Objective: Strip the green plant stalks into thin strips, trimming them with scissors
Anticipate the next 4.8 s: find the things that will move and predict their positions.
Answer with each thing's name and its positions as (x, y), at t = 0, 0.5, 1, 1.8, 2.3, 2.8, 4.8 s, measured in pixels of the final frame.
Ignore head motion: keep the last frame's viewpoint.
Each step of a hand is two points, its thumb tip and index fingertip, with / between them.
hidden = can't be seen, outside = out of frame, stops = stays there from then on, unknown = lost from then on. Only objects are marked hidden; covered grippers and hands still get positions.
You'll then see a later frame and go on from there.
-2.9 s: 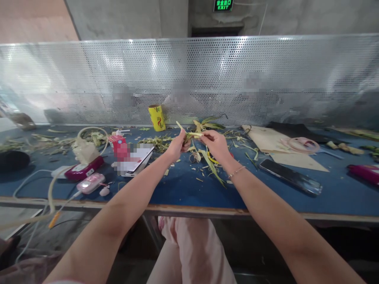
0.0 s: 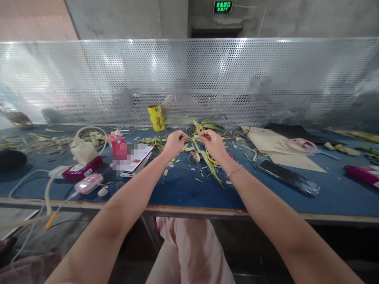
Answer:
pale green plant stalk strips: (194, 139) (194, 138) (190, 139) (174, 144) (181, 148) (178, 150) (183, 152)
left hand: (186, 137)/(186, 141) (187, 136)/(186, 140) (184, 132)/(184, 136) (172, 122)/(169, 131) (191, 132)/(185, 139) (186, 128)/(181, 137) (188, 135)/(188, 143)
right hand: (199, 136)/(198, 136) (200, 136)/(199, 136) (193, 138)/(193, 139) (183, 150)/(180, 153) (182, 156)/(183, 155) (175, 165)/(176, 165) (186, 147)/(182, 149)

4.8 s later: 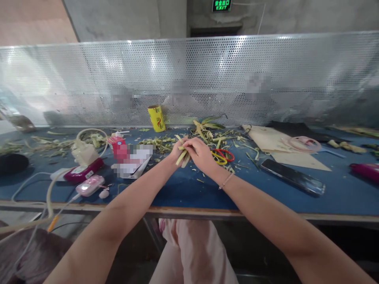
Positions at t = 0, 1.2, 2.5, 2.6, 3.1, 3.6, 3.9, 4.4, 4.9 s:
pale green plant stalk strips: (184, 152) (197, 136) (200, 139) (201, 138) (202, 138) (201, 139) (205, 143) stops
left hand: (189, 136)/(189, 143) (195, 139)/(193, 136) (197, 141)/(193, 137) (198, 141)/(194, 136) (198, 137)/(195, 137) (198, 136)/(194, 138) (206, 148)/(200, 148) (207, 147)/(204, 149) (205, 145)/(198, 147)
right hand: (187, 147)/(183, 149) (204, 132)/(205, 132) (203, 133)/(202, 134) (203, 133)/(202, 134) (204, 132)/(203, 133) (206, 131)/(204, 132) stops

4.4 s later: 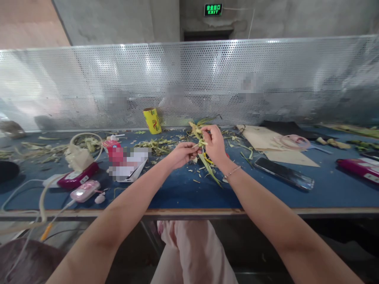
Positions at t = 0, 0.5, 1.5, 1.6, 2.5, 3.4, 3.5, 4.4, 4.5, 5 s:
pale green plant stalk strips: (200, 144) (199, 144) (197, 146) (198, 146) (198, 144) (192, 138) stops
left hand: (202, 148)/(199, 150) (200, 147)/(193, 148) (196, 151)/(200, 148) (195, 151)/(199, 147) (201, 146)/(199, 147) (191, 139)/(192, 139) (191, 140)/(191, 139) (188, 137)/(191, 137) stops
right hand: (205, 132)/(201, 132) (203, 133)/(200, 134) (199, 136)/(195, 139) (200, 136)/(196, 138) (200, 136)/(196, 139) (200, 134)/(197, 134) (200, 134)/(198, 134) (197, 137)/(192, 138) stops

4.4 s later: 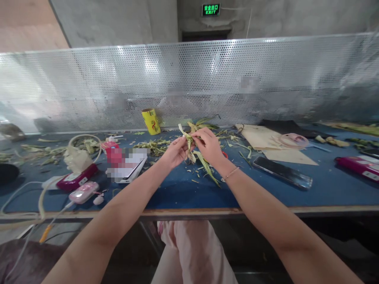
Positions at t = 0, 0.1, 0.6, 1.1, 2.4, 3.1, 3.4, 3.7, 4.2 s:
left hand: (186, 137)/(189, 137) (186, 137)/(189, 138) (186, 137)/(188, 138) (187, 137)/(188, 137) (189, 141)/(191, 138) (191, 140)/(192, 142) stops

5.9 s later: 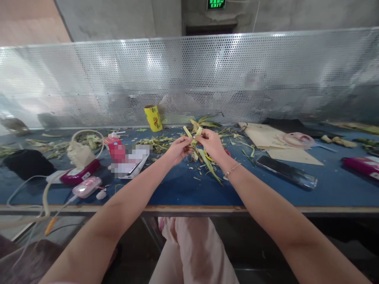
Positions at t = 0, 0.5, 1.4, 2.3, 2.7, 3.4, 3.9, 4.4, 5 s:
left hand: (194, 138)/(189, 141) (195, 138)/(189, 142) (191, 136)/(190, 139) (194, 139)/(191, 136) (196, 139)/(191, 137) (192, 137)/(190, 141) (196, 142)/(195, 143) (200, 145)/(196, 139) (195, 139)/(191, 139)
right hand: (193, 135)/(197, 138) (194, 135)/(192, 135) (195, 139)/(190, 137) (195, 136)/(197, 132) (196, 135)/(198, 132) (194, 143)/(190, 136) (192, 139)/(192, 137) unknown

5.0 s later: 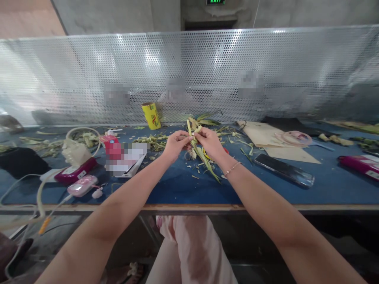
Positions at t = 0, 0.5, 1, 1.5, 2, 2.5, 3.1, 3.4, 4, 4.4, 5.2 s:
pale green plant stalk strips: (193, 136) (192, 138) (191, 140) (192, 137) (192, 137) (190, 136) (191, 137) (191, 139) (199, 143) stops
left hand: (193, 137)/(189, 137) (196, 141)/(192, 137) (194, 143)/(190, 141) (197, 139)/(193, 141) (195, 138)/(191, 142) (192, 136)/(188, 139) (192, 138)/(188, 141) (194, 138)/(187, 139) (195, 144)/(199, 142) (197, 147)/(200, 145) (197, 146)/(200, 147)
right hand: (192, 132)/(196, 137) (193, 133)/(197, 138) (192, 136)/(196, 140) (193, 133)/(197, 136) (194, 133)/(200, 136) (193, 132)/(193, 132) (193, 133)/(192, 134) (193, 134)/(193, 135) (195, 141)/(197, 139) (196, 143)/(197, 141) (196, 138)/(198, 138)

